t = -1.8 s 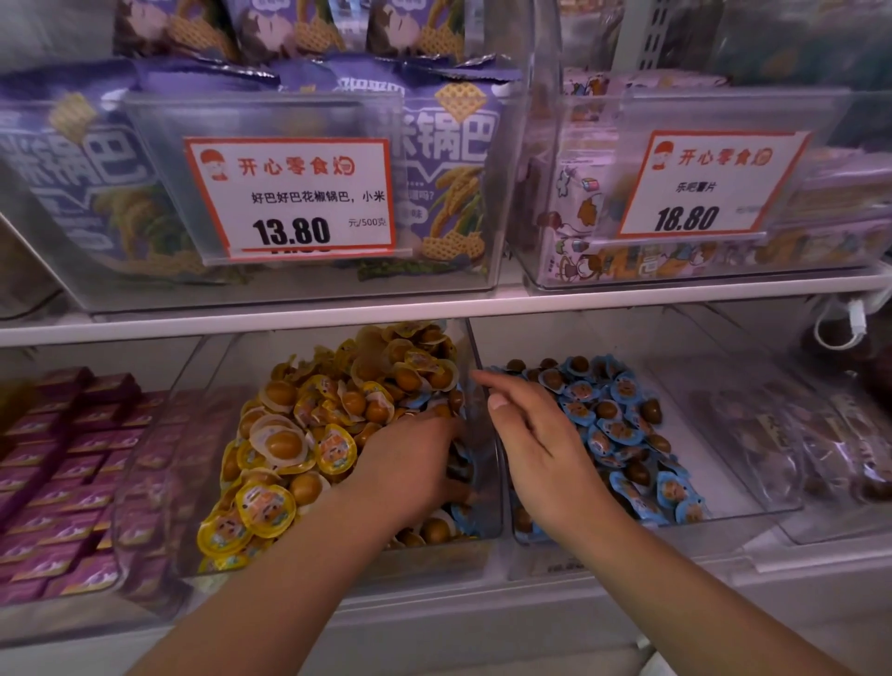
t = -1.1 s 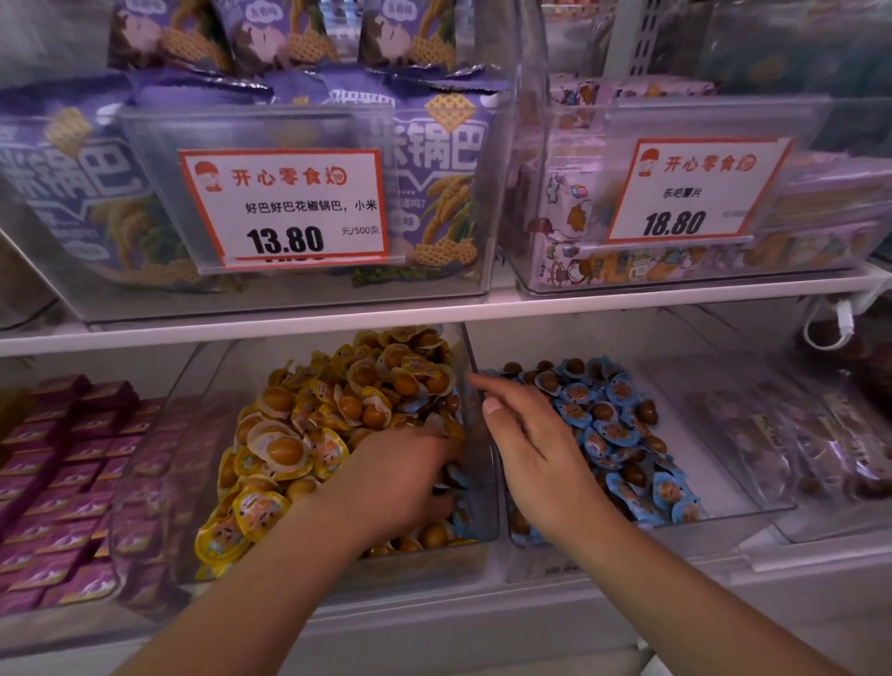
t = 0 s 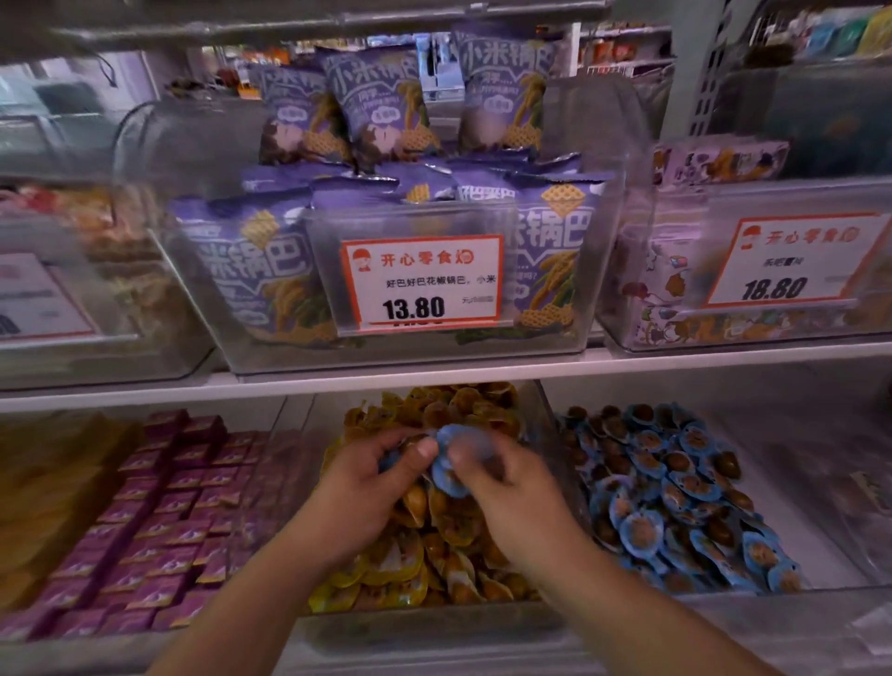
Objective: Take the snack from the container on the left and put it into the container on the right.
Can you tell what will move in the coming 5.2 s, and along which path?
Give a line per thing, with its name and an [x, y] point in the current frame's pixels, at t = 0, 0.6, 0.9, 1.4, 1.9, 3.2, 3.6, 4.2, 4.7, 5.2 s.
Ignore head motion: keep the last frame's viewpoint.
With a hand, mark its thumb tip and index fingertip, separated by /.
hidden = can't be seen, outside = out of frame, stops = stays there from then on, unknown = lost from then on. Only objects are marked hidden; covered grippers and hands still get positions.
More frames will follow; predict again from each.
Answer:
handful of blue egg snack packs: [454, 457] [449, 474] [535, 447] [722, 454] hidden hidden hidden hidden hidden hidden
handful of blue egg snack packs: hidden hidden hidden hidden hidden hidden hidden hidden [494, 448] [453, 459]
left hand: [429, 441]/[448, 443] [418, 410]/[439, 416] [530, 486]/[520, 404] [535, 499]/[538, 483] [540, 560]/[523, 529] [574, 588]/[564, 539] [565, 568]/[562, 535] [573, 569]/[560, 556] [515, 448]/[515, 449] [459, 444]/[478, 430]
right hand: [447, 442]/[440, 443] [462, 421]/[410, 447] [492, 425]/[472, 434] [700, 463]/[698, 458] [558, 499]/[534, 470] [564, 506]/[533, 468] [562, 506]/[535, 465] [563, 505]/[535, 465] [561, 504]/[536, 462] [501, 470]/[491, 421]

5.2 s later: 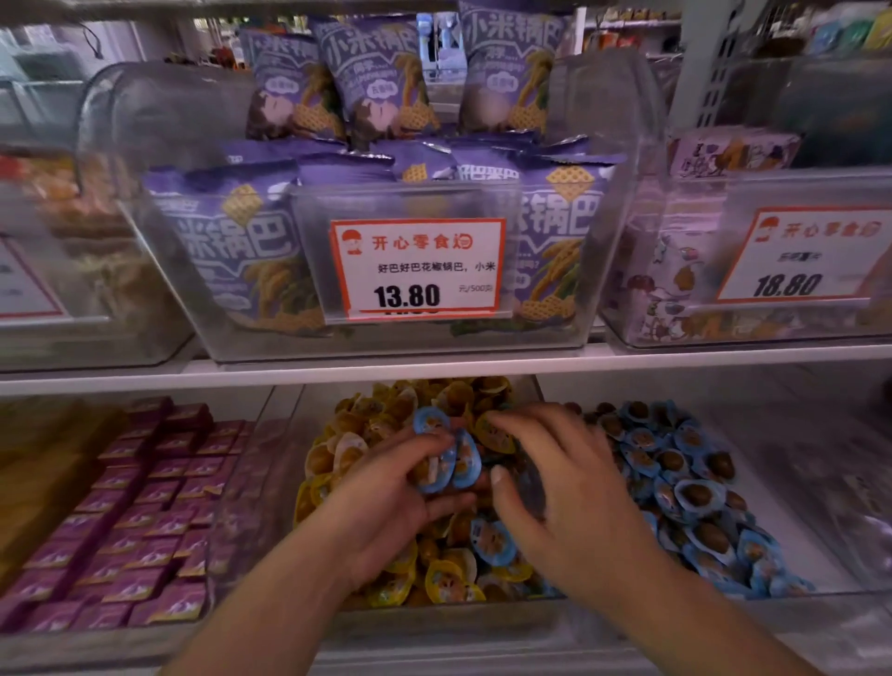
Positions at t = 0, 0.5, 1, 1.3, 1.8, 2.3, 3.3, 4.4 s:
handful of blue egg snack packs: [445, 454] [445, 476] [587, 404] [634, 440] [660, 464] hidden hidden hidden
left hand: [452, 439]/[471, 425] [447, 464]/[466, 450] [459, 474]/[460, 440] [513, 557]/[508, 512] [612, 461]/[631, 412] [504, 486]/[524, 482] [530, 584]/[552, 561] [528, 577]/[545, 561]
right hand: [494, 467]/[485, 416] [417, 508]/[416, 406] [545, 413]/[546, 406] [595, 442]/[591, 444] [634, 441]/[596, 437] [601, 457]/[586, 442] [568, 480]/[550, 456] [567, 476]/[550, 456]

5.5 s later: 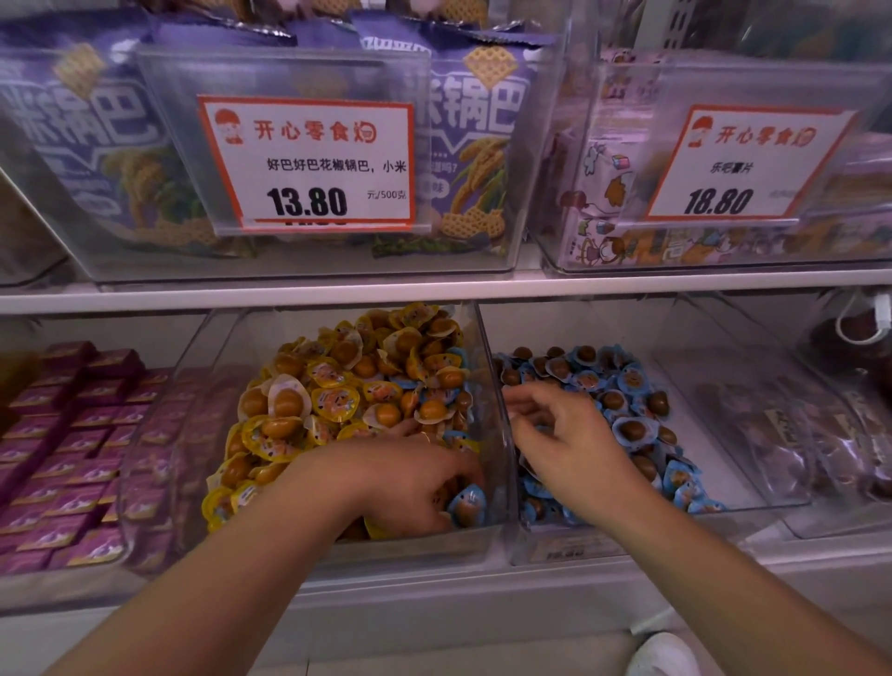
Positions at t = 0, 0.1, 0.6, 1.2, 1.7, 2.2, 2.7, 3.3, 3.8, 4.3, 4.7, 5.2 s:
small bunch of blue egg snack packs: [467, 505] [468, 507] [459, 490] [413, 461] [353, 404] [298, 400] [314, 419] [353, 381] [538, 380] hidden hidden hidden
blue egg snack pack: hidden hidden hidden hidden hidden hidden [386, 446] [418, 400] hidden hidden hidden hidden
left hand: [463, 516]/[487, 483] [465, 516]/[486, 490] [479, 500]/[468, 500] [429, 488]/[421, 489] [375, 401]/[386, 398] [318, 382]/[325, 381] [329, 399]/[336, 395] [363, 359]/[367, 344] [555, 463]/[506, 320] [474, 386]/[470, 343] [383, 344]/[392, 331] [415, 357]/[424, 341]
right hand: [508, 412]/[491, 394] [509, 410]/[491, 392] [511, 410]/[493, 392] [520, 397]/[498, 382] [392, 488]/[403, 499] [345, 500]/[346, 510] [371, 447]/[368, 402] [423, 375]/[399, 371] [505, 394]/[501, 358] [477, 403]/[480, 354] [473, 418]/[478, 350] [470, 420]/[486, 345]

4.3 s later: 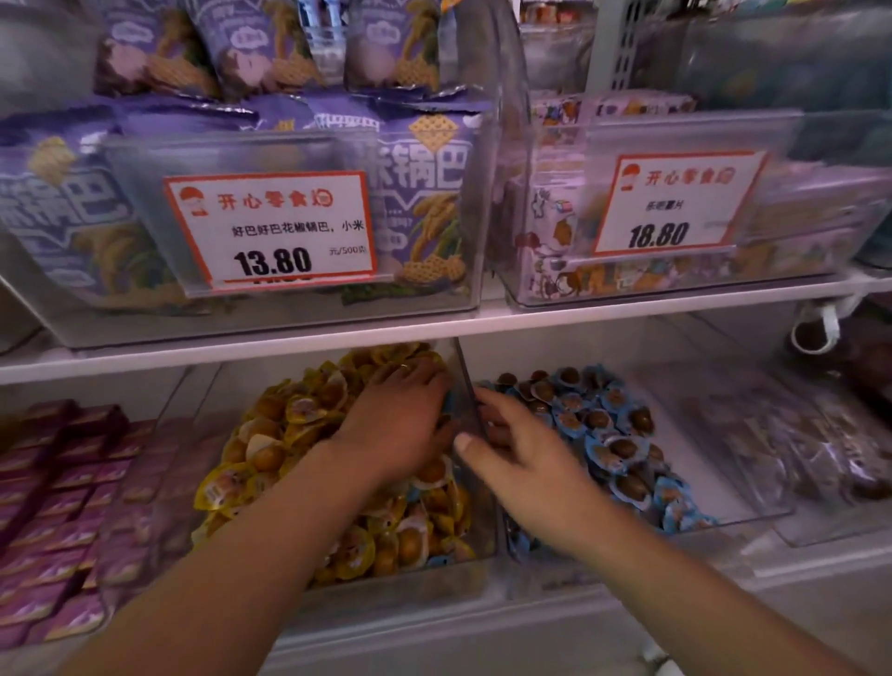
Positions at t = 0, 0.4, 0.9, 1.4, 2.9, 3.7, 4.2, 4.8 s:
handful of blue and yellow egg snack packs: hidden hidden hidden hidden [293, 432] [281, 430] [362, 441] [361, 460]
left hand: [459, 417]/[452, 374] [367, 382]/[375, 368] [398, 393]/[407, 375] [444, 466]/[428, 383] [276, 390]/[289, 388] [284, 405]/[296, 390] [384, 461]/[382, 378] [344, 443]/[356, 412]
right hand: [458, 437]/[461, 386] [456, 451]/[456, 384] [455, 453]/[465, 377] [456, 453]/[466, 374] [356, 512]/[347, 444] [354, 475]/[346, 460] [375, 394]/[319, 410] [341, 457]/[325, 417]

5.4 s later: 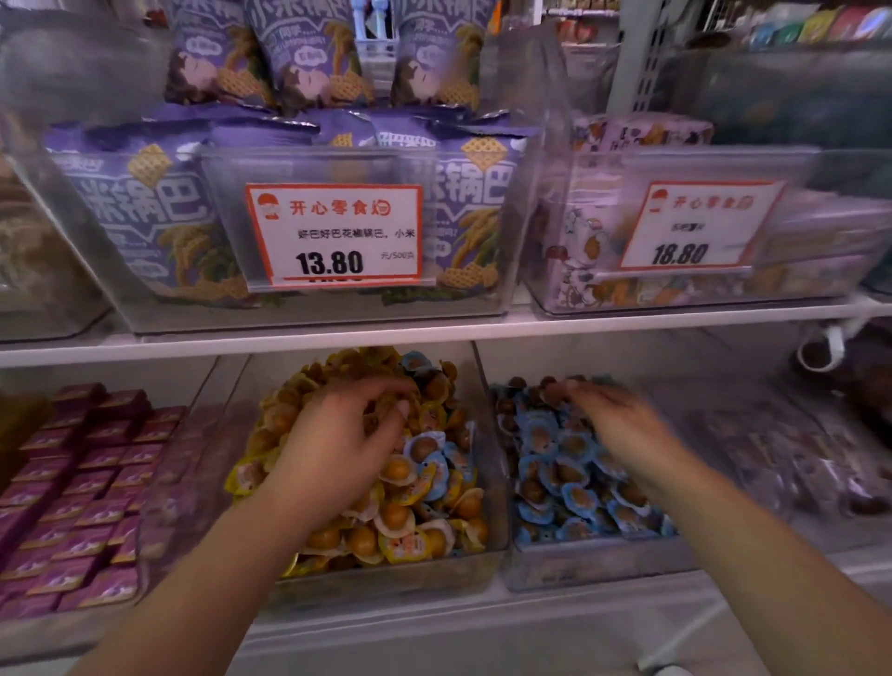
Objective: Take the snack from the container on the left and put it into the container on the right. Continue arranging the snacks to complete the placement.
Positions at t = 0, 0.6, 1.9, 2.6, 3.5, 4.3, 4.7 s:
handful of blue and yellow egg snack packs: hidden hidden hidden [383, 425] [407, 433] hidden hidden
left hand: [403, 401]/[415, 381] [426, 409]/[435, 397] [426, 399]/[431, 384] [392, 416]/[397, 402] [419, 436]/[416, 377] [479, 495]/[472, 425] [440, 522]/[449, 463]
right hand: [563, 381]/[543, 386] [498, 403]/[485, 391] [497, 427]/[484, 413] [444, 420]/[437, 376] [410, 417]/[372, 420] [522, 399]/[513, 380] [492, 415]/[476, 390]

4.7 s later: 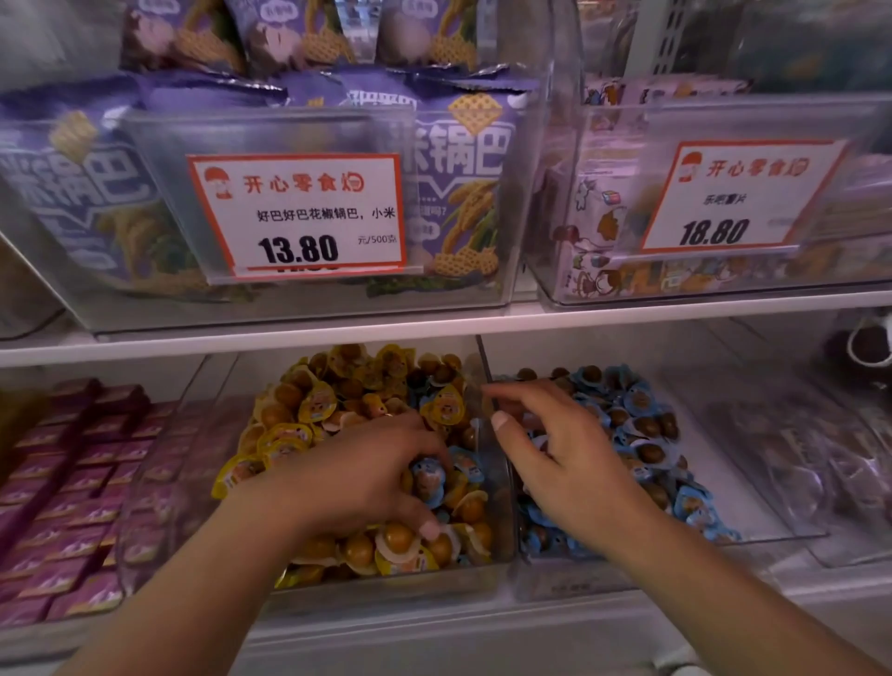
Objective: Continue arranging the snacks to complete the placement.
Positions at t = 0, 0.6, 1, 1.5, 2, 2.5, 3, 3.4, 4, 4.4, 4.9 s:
blue egg snack pack: [426, 481] [411, 395] [544, 375] [550, 395] [540, 397] hidden hidden hidden hidden hidden hidden
blue egg snack pack: hidden hidden hidden [456, 456] [487, 401] [592, 402] hidden hidden hidden hidden hidden
blue egg snack pack: hidden hidden hidden hidden hidden hidden [466, 452] [449, 445] [320, 417] [314, 402] [282, 406]
left hand: [441, 527]/[452, 462] [423, 390]/[428, 373] [451, 406]/[460, 390] [469, 476]/[471, 447] [502, 421]/[493, 371] [529, 426]/[530, 370] [479, 482]/[482, 425] [462, 477]/[471, 443] [349, 440]/[341, 426] [333, 402]/[329, 394] [322, 401]/[323, 386]
right hand: [497, 413]/[479, 386] [470, 392]/[465, 370] [526, 385]/[522, 377] [530, 410]/[527, 389] [523, 392]/[511, 396] [578, 392]/[571, 386] [494, 424]/[475, 398] [490, 428]/[472, 404] [377, 469]/[385, 410] [379, 452]/[397, 398] [373, 401]/[384, 387]

